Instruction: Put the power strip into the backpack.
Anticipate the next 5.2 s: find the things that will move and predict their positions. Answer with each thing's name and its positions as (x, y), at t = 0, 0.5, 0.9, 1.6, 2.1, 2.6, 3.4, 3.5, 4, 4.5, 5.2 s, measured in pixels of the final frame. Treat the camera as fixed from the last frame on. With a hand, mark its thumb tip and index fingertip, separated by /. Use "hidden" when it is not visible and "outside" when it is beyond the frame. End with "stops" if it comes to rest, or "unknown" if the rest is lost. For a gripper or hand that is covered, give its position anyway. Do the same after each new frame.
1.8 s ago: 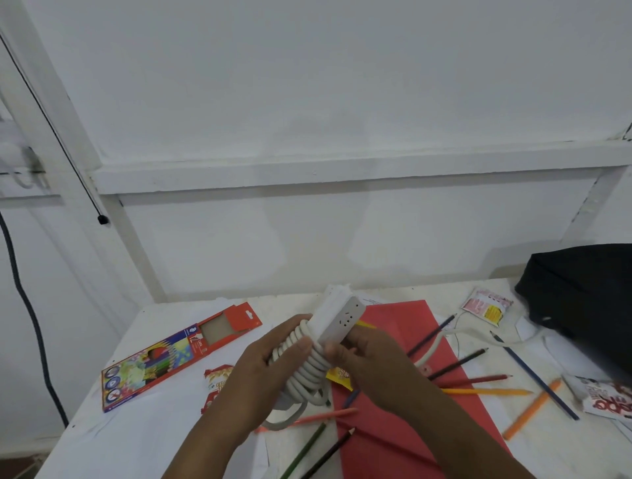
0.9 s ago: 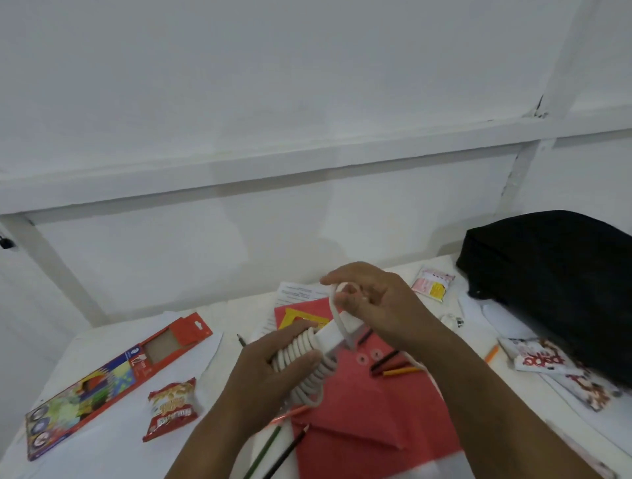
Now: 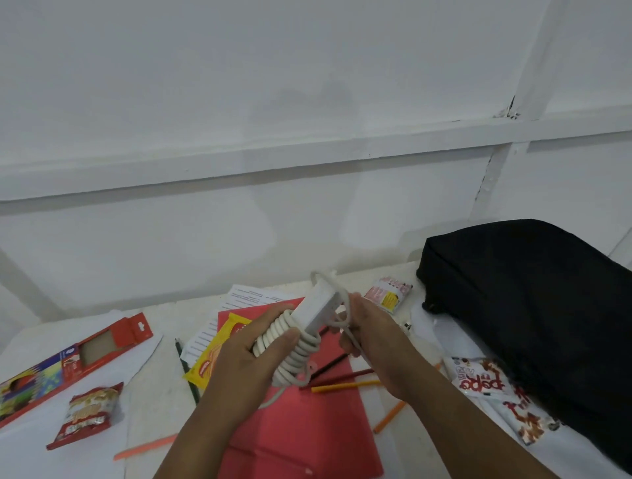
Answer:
white power strip with cord: (298, 336) (318, 322) (299, 338) (188, 318) (208, 349) (245, 379) (360, 342) (372, 345) (381, 360) (403, 348) (363, 327)
left hand: (295, 332)/(297, 307) (315, 319)/(308, 291) (299, 330)/(298, 290) (189, 313)/(193, 303) (168, 358)/(204, 323) (223, 379)/(255, 354) (350, 339)/(367, 312) (358, 343)/(376, 314) (376, 350)/(394, 327) (402, 335)/(404, 288) (364, 313)/(379, 309)
right hand: (350, 288)/(326, 317) (346, 309)/(338, 316) (315, 324)/(341, 343) (325, 278)/(305, 266) (259, 322)/(243, 347) (332, 322)/(313, 330) (400, 334)/(401, 358) (427, 322)/(426, 341) (439, 315)/(412, 320) (422, 330)/(411, 358) (443, 369)/(420, 338)

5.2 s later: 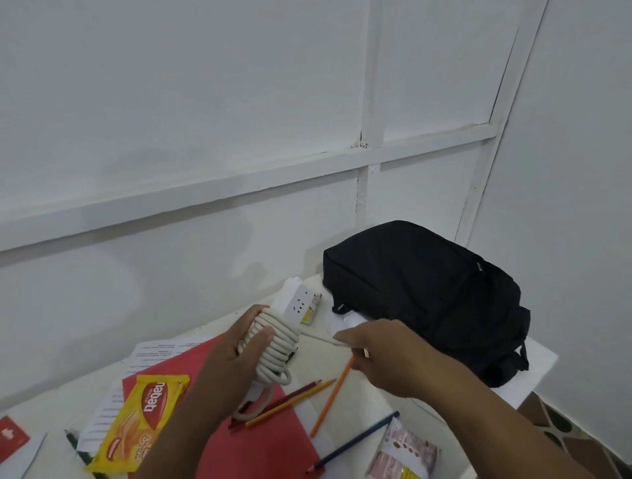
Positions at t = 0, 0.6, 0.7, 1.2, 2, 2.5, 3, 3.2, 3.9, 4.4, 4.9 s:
white power strip with cord: (276, 338) (316, 360) (309, 351) (259, 336) (275, 396) (315, 378) (394, 362) (420, 362) (469, 360) (478, 348) (485, 352)
left hand: (273, 324)/(285, 317) (312, 356)/(320, 320) (303, 342)/(313, 313) (249, 327)/(264, 311) (274, 403)/(295, 361) (320, 387)/(314, 341) (410, 375)/(394, 334) (436, 373)/(414, 333) (498, 390)/(449, 308) (474, 372)/(437, 319) (502, 412)/(449, 314)
right hand: (348, 352)/(327, 333) (368, 283)/(341, 303) (370, 300)/(337, 326) (326, 362)/(321, 356) (297, 327)/(297, 292) (353, 322)/(376, 314) (432, 326)/(427, 307) (450, 337)/(444, 314) (483, 335)/(483, 317) (510, 314)/(501, 306) (479, 332)/(495, 311)

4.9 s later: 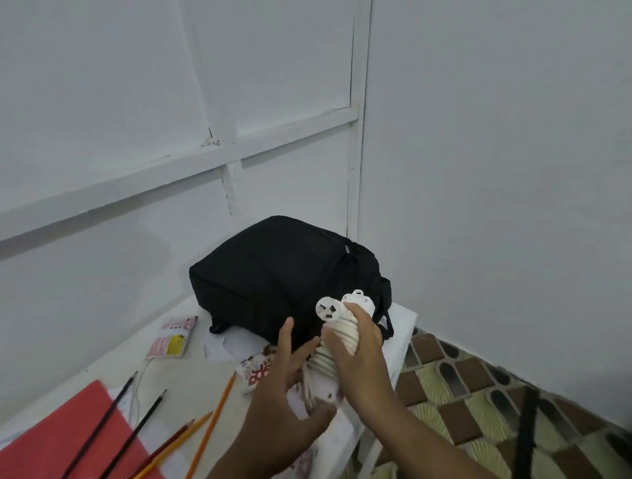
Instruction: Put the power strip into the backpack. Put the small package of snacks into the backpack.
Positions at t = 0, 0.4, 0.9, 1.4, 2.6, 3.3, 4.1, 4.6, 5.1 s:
white power strip with cord: (334, 346) (396, 332) (387, 291) (388, 287) (296, 302) (278, 317) (287, 298) hidden hidden
black backpack: (288, 278) (288, 278) (300, 286) (305, 293) (318, 276) (315, 282) (318, 289) (305, 291) (305, 291)
pink and yellow snack packet: (302, 462) (302, 462) (302, 462) (302, 462) (302, 462) (302, 462) (302, 462) (302, 462) (287, 470)
left hand: (344, 406)/(293, 319) (335, 335)/(339, 313) (328, 318)/(331, 324) (281, 293)/(290, 285) (270, 260)/(277, 234) (278, 277)/(282, 257) (275, 281)/(274, 257) (276, 345)/(274, 305) (296, 464)/(282, 438)
right hand: (326, 327)/(340, 301) (396, 311)/(404, 292) (382, 276)/(381, 258) (380, 274)/(377, 258) (277, 291)/(269, 292) (276, 282)/(267, 281) (285, 315)/(278, 285) (311, 319)/(306, 316) (297, 417)/(285, 375)

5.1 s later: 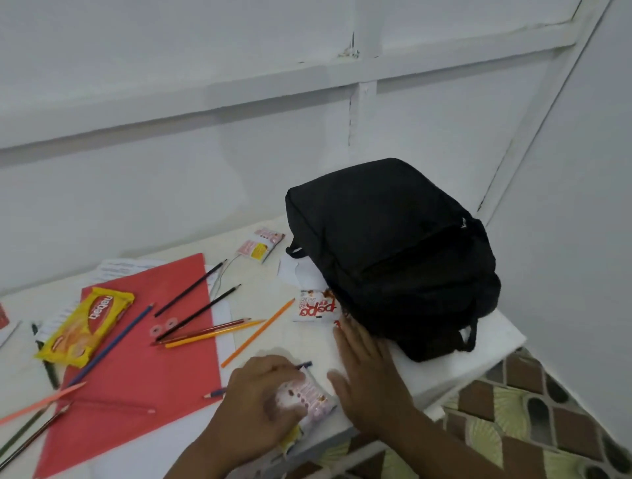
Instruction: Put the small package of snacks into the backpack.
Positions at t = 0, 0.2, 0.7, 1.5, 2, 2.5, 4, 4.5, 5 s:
black backpack: (393, 255) (393, 255) (393, 255) (393, 255) (393, 255) (399, 258) (395, 247) (401, 255) (407, 257)
pink and yellow snack packet: (302, 405) (292, 413) (275, 386) (307, 263) (378, 206) (388, 199) (369, 196) (428, 200) (384, 221)
white and red Popo snack packet: (344, 320) (350, 339) (357, 347) (391, 291) (451, 267) (432, 266) hidden hidden hidden
left hand: (309, 408)/(307, 378) (303, 420)/(304, 378) (280, 388)/(271, 354) (308, 262)/(300, 241) (379, 228)/(376, 219) (393, 230)/(392, 227) (379, 203)/(387, 207) (377, 190)/(383, 196) (384, 183)/(390, 189)
right hand: (331, 368)/(335, 325) (343, 362)/(345, 364) (352, 371)/(353, 350) (392, 305)/(395, 281) (457, 271)/(452, 251) (443, 269)/(433, 254) (377, 199)/(372, 182) (444, 205)/(436, 179) (395, 229)/(391, 205)

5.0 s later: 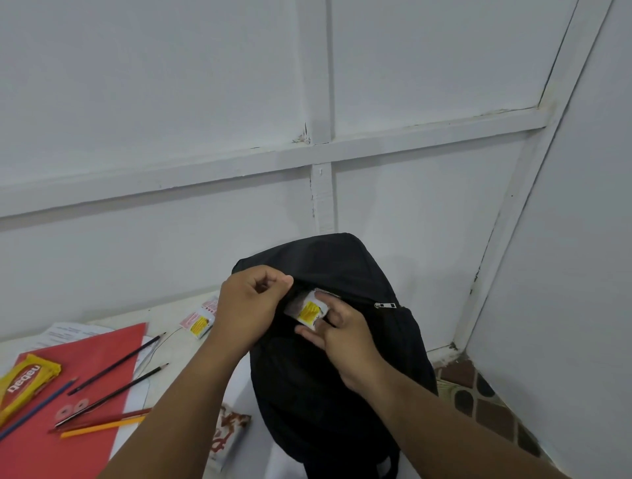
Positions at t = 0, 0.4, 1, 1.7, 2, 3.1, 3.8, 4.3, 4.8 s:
pink and yellow snack packet: (201, 318) (201, 318) (201, 318) (201, 318) (205, 318) (318, 278) (324, 261) stops
white and red Popo snack packet: (227, 435) (227, 435) (227, 435) (223, 427) (224, 426) (338, 376) (317, 353) (323, 302) (309, 289)
left hand: (288, 276)/(292, 283) (286, 280)/(289, 288) (214, 323)/(222, 314) (189, 338)/(193, 315) (205, 331)/(207, 310) (321, 293)/(322, 266) (295, 296)/(298, 292) (293, 271)/(297, 273) (290, 270)/(296, 275)
right hand: (311, 321)/(312, 294) (293, 312)/(295, 301) (249, 344)/(241, 330) (216, 450)/(199, 437) (205, 444)/(190, 432) (334, 387)/(343, 361) (334, 358)/(315, 339) (322, 318)/(336, 301) (328, 328)/(314, 299)

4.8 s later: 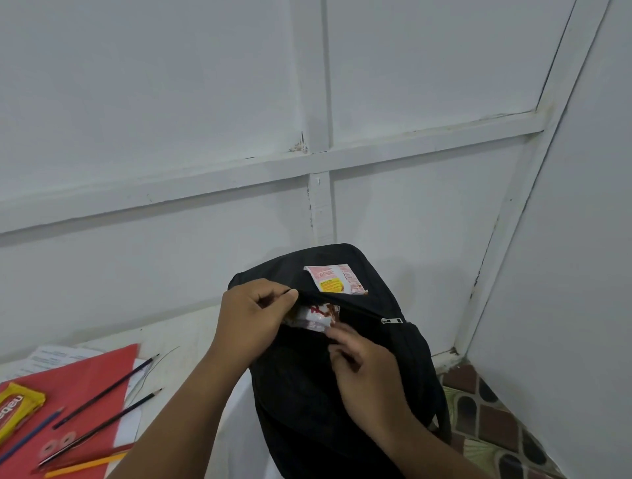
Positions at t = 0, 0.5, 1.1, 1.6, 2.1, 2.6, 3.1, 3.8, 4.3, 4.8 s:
black backpack: (338, 356) (336, 356) (332, 358) (340, 361) (340, 360) (342, 329) stops
pink and yellow snack packet: (336, 279) (329, 284) (345, 357) (305, 340) hidden hidden hidden hidden hidden hidden
left hand: (291, 291)/(298, 295) (293, 295)/(300, 305) (291, 290)/(295, 292) (296, 300)/(300, 303) (293, 309)/(301, 312) (233, 362)/(238, 335) outside outside outside outside
right hand: (333, 352)/(318, 321) (333, 293)/(328, 285) (345, 362)/(350, 337) (319, 343)/(305, 317) (308, 349)/(294, 320) (283, 372)/(263, 367) outside outside outside outside

